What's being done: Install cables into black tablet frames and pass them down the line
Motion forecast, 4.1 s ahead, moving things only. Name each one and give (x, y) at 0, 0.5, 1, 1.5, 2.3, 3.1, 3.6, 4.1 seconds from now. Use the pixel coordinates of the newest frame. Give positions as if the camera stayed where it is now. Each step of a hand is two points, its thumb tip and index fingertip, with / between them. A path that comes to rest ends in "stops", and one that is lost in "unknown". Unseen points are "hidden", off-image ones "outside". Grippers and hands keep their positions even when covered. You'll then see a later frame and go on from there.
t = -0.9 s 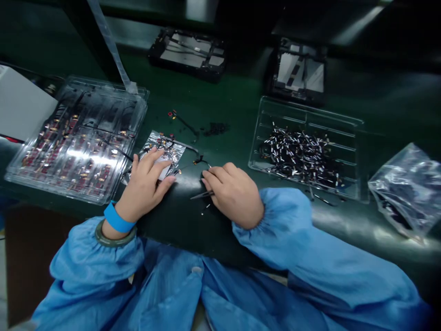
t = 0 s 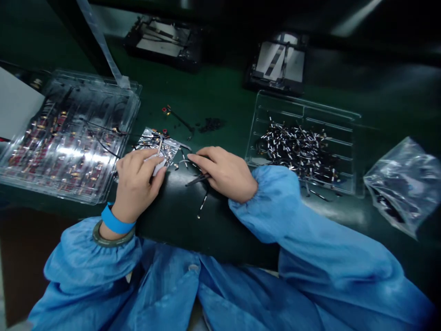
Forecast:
black tweezers: (197, 180) (212, 197) (213, 189) (214, 195) (231, 187) (221, 212) (227, 188) (218, 194)
thin black and silver flex cable: (203, 204) (203, 204) (203, 204) (203, 204) (209, 195) hidden hidden (205, 191)
thin black and silver flex cable: (185, 158) (196, 166) (204, 161) stops
left hand: (163, 170)/(164, 162) (184, 176)/(185, 161) (186, 182)/(190, 160) (182, 179)/(184, 173) (210, 179)/(204, 179) (210, 175)/(204, 178) (209, 179)/(208, 177) (193, 186)/(196, 175)
right hand: (199, 167)/(187, 158) (206, 181)/(199, 175) (214, 177)/(213, 176) (212, 179)/(209, 178) (224, 178)/(216, 175) (219, 196)/(210, 187) (227, 178)/(214, 169) (226, 181)/(206, 171)

